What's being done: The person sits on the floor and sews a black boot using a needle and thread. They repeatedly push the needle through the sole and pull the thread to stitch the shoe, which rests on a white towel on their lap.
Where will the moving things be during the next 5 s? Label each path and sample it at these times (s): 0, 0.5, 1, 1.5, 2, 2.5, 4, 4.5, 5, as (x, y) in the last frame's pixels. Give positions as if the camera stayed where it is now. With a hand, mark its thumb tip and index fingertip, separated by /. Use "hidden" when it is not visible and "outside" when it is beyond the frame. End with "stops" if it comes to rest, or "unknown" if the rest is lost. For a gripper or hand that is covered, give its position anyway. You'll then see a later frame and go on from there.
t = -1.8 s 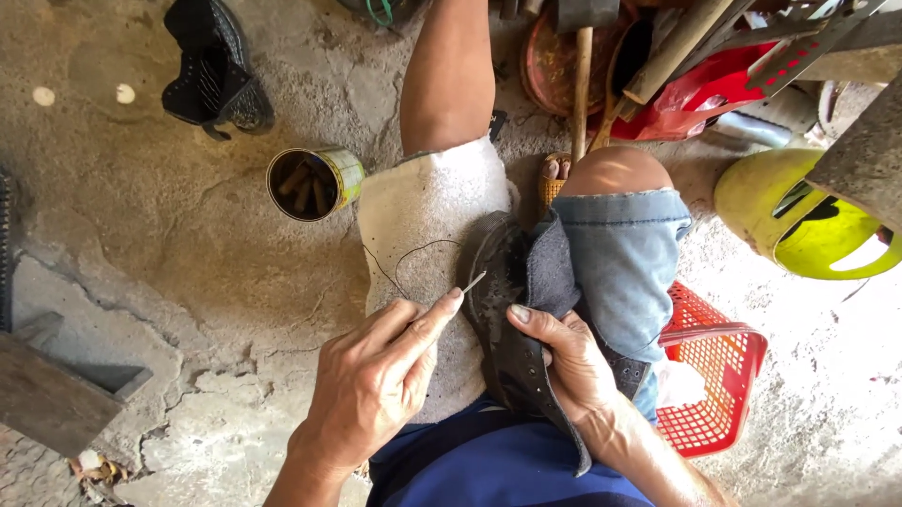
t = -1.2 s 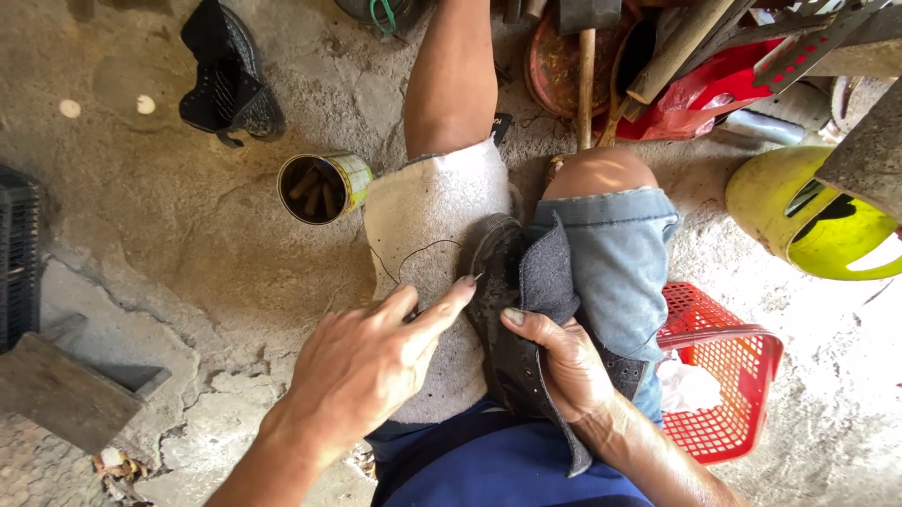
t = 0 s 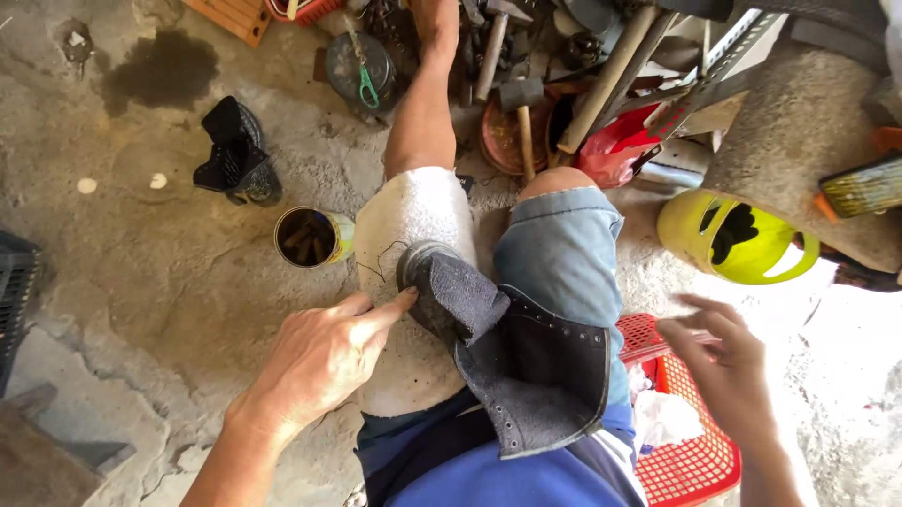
black boot: (505, 345) (497, 341) (489, 338) (493, 335) (488, 338) (490, 341) (513, 315) (495, 316) (506, 311)
sewing awl needle: hidden hidden (408, 295) (403, 292) (403, 286) (403, 284) (361, 296) (403, 290) (393, 318)
black thread: (385, 253) (388, 254) (384, 254) (401, 250) (393, 266) (395, 267) (404, 258) (406, 253) (407, 250)
left hand: (382, 327)/(411, 293) (387, 326)/(415, 294) (393, 318)/(404, 293) (382, 307)/(403, 288) (387, 291)/(399, 293) (396, 287)/(401, 296) (395, 294)/(372, 305) (425, 289)/(422, 256) (425, 313)/(419, 336)
right hand: (662, 332)/(661, 330) (527, 305)/(523, 284) (521, 401)/(511, 413) (467, 339)/(481, 340) (478, 352)/(483, 348) (479, 345)/(485, 343) (611, 378)/(593, 373) (459, 308)/(445, 264) (458, 300)/(453, 223)

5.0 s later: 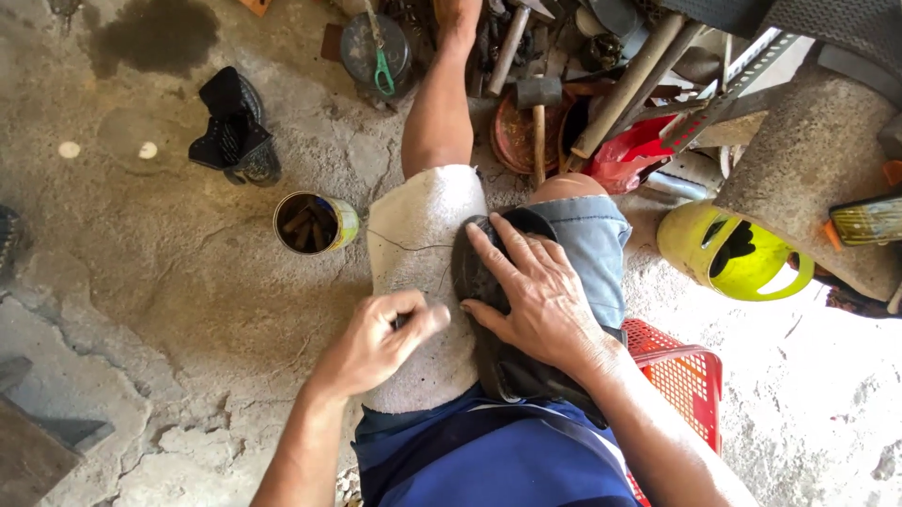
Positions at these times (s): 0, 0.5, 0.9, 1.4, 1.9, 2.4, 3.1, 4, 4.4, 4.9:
sewing awl needle: (403, 321) (360, 370) (348, 335) (350, 318) (388, 289) (450, 256) (452, 273) (448, 293) (442, 285) (456, 282)
black thread: (416, 248) (414, 254) (418, 251) (416, 252) (422, 251) (391, 244) (396, 243) (400, 234) (411, 237) (418, 244)
left hand: (437, 318)/(429, 341) (395, 347)/(365, 389) (380, 309)/(378, 314) (392, 306)/(386, 279) (423, 278)/(431, 265) (428, 257)/(443, 200) (441, 269)/(453, 220) (452, 282)/(447, 234) (443, 275)/(442, 270) (452, 280)/(445, 280)
right hand: (468, 305)/(470, 226) (495, 305)/(498, 241) (559, 324)/(561, 293) (587, 370)/(586, 361) (655, 403)/(663, 372) (542, 339)/(542, 301) (542, 350)/(531, 331) (535, 337)/(523, 313) (528, 344)/(511, 307) (531, 347)/(514, 327)

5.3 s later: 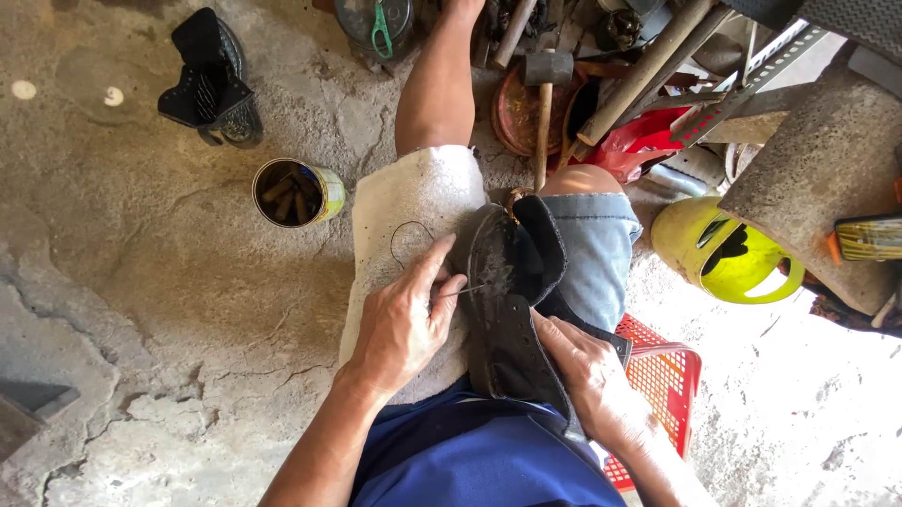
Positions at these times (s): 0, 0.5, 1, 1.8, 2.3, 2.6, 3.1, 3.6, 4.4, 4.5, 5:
black boot: (519, 310) (510, 314) (515, 310) (516, 318) (506, 305) (505, 300) (508, 298) (513, 329) (507, 351) (507, 350) (495, 327)
sewing awl needle: (458, 292) (435, 307) (450, 310) (434, 261) (452, 264) (453, 262) (425, 275) (397, 289) (395, 293) (395, 290) (426, 279)
black thread: (409, 225) (409, 225) (409, 225) (409, 225) (409, 225) (409, 225) (409, 225) (409, 225) (408, 244) (407, 246) (409, 235)
left hand: (460, 286)/(454, 238) (447, 280)/(450, 263) (439, 276)/(460, 260) (417, 305)/(424, 264) (409, 302)/(448, 261) (409, 300)/(448, 259) (428, 293)/(454, 268) (400, 302)/(441, 273) (399, 302)/(436, 278) (397, 295)/(437, 276) (409, 289)/(420, 289)
right hand: (541, 356)/(522, 309) (540, 352)/(528, 305) (534, 356)/(516, 312) (533, 306)/(509, 308) (506, 287)/(492, 275) (507, 289)/(494, 273) (502, 289)/(484, 276) (567, 371)/(562, 323) (536, 399)/(536, 386) (548, 447)/(534, 444) (489, 325)/(477, 308)

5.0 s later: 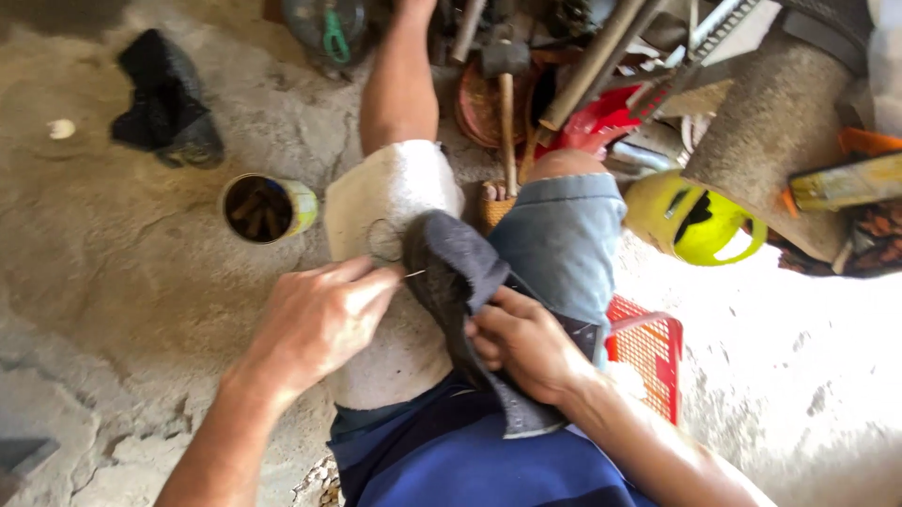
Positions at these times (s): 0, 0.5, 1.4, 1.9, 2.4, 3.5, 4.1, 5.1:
black boot: (479, 315) (478, 302) (492, 296) (498, 300) (508, 309) (500, 314) (514, 318) (499, 311)
sewing awl needle: (406, 276) (407, 268) (429, 263) (311, 271) (348, 304) hidden (429, 260) (388, 288)
black thread: (385, 237) (384, 233) (391, 235) (392, 249) (398, 240) (400, 239) hidden (400, 257)
left hand: (389, 289)/(401, 287) (385, 268)/(393, 281) (419, 268)/(415, 269) (353, 272)/(288, 296) (388, 295)/(372, 317) (400, 286)/(372, 314) (419, 245)/(424, 239) (392, 285)/(389, 287)
right hand: (474, 315)/(460, 301) (459, 308)/(477, 327) (495, 302)/(475, 300) (500, 313)/(483, 291) (595, 335)/(580, 303) (465, 291)/(468, 229) (550, 339)/(557, 325) (518, 316)/(527, 325)

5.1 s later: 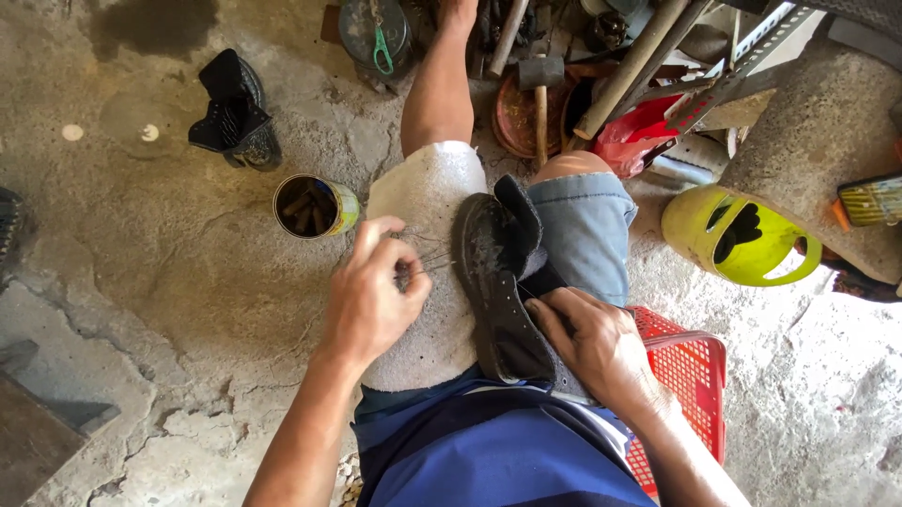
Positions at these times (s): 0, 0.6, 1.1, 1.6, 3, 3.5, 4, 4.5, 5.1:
black boot: (513, 296) (528, 300) (515, 295) (516, 294) (509, 285) (508, 271) (511, 290) (520, 319) (516, 318)
sewing awl needle: (411, 273) (351, 294) (445, 286) (457, 295) (452, 262) (460, 249) hidden hidden hidden
black thread: (427, 249) (414, 256) (424, 241) (417, 263) stops
left hand: (416, 270)/(412, 272) (374, 280)/(375, 273) (450, 264)/(454, 255) (451, 259)/(456, 251) (419, 292)/(450, 261) (423, 284)/(463, 256) (432, 272)/(464, 259) (414, 304)/(443, 272) (415, 298)/(447, 279)
right hand: (534, 306)/(543, 316) (731, 387)/(720, 420) (539, 316)/(520, 284) (550, 349)/(517, 313) (494, 271)/(496, 264) (491, 267)/(487, 259) (510, 287)/(493, 274) (666, 311)/(678, 291) (542, 314)/(541, 292)

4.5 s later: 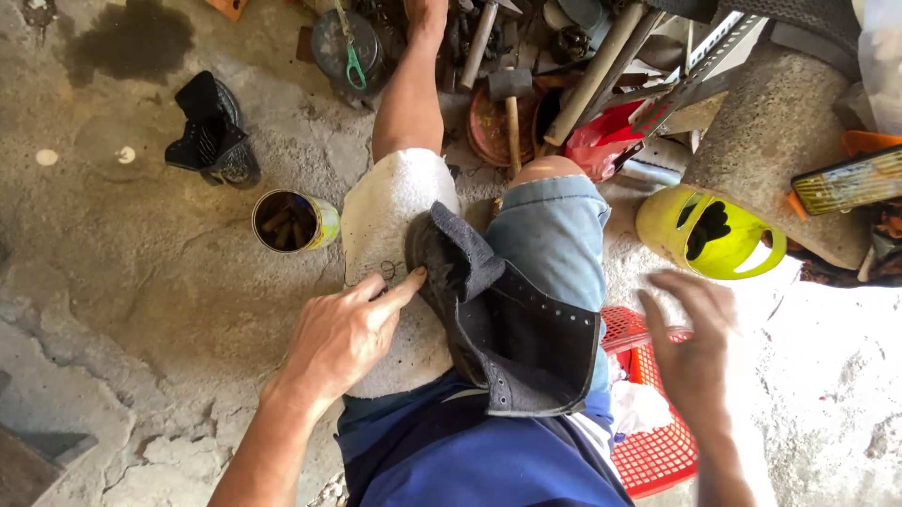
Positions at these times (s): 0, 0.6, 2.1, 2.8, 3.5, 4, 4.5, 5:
black boot: (496, 313) (491, 310) (482, 300) (475, 300) (476, 300) (482, 293) stops
sewing awl needle: hidden hidden (415, 276) (411, 271) (413, 268) (421, 271) (257, 310) (426, 287)
left hand: (393, 306)/(420, 273) (394, 299)/(424, 280) (401, 290)/(411, 257) (398, 275)/(405, 282) (395, 267)/(403, 274) (423, 278)/(415, 273) (303, 301)/(253, 320) (426, 272)/(428, 267)
right hand: (638, 299)/(647, 279) (517, 306)/(515, 285) (554, 374)/(544, 376) (465, 297)/(458, 284) (467, 307)/(459, 303) (490, 295)/(473, 296) (497, 302)/(484, 293) (496, 303)/(493, 276)

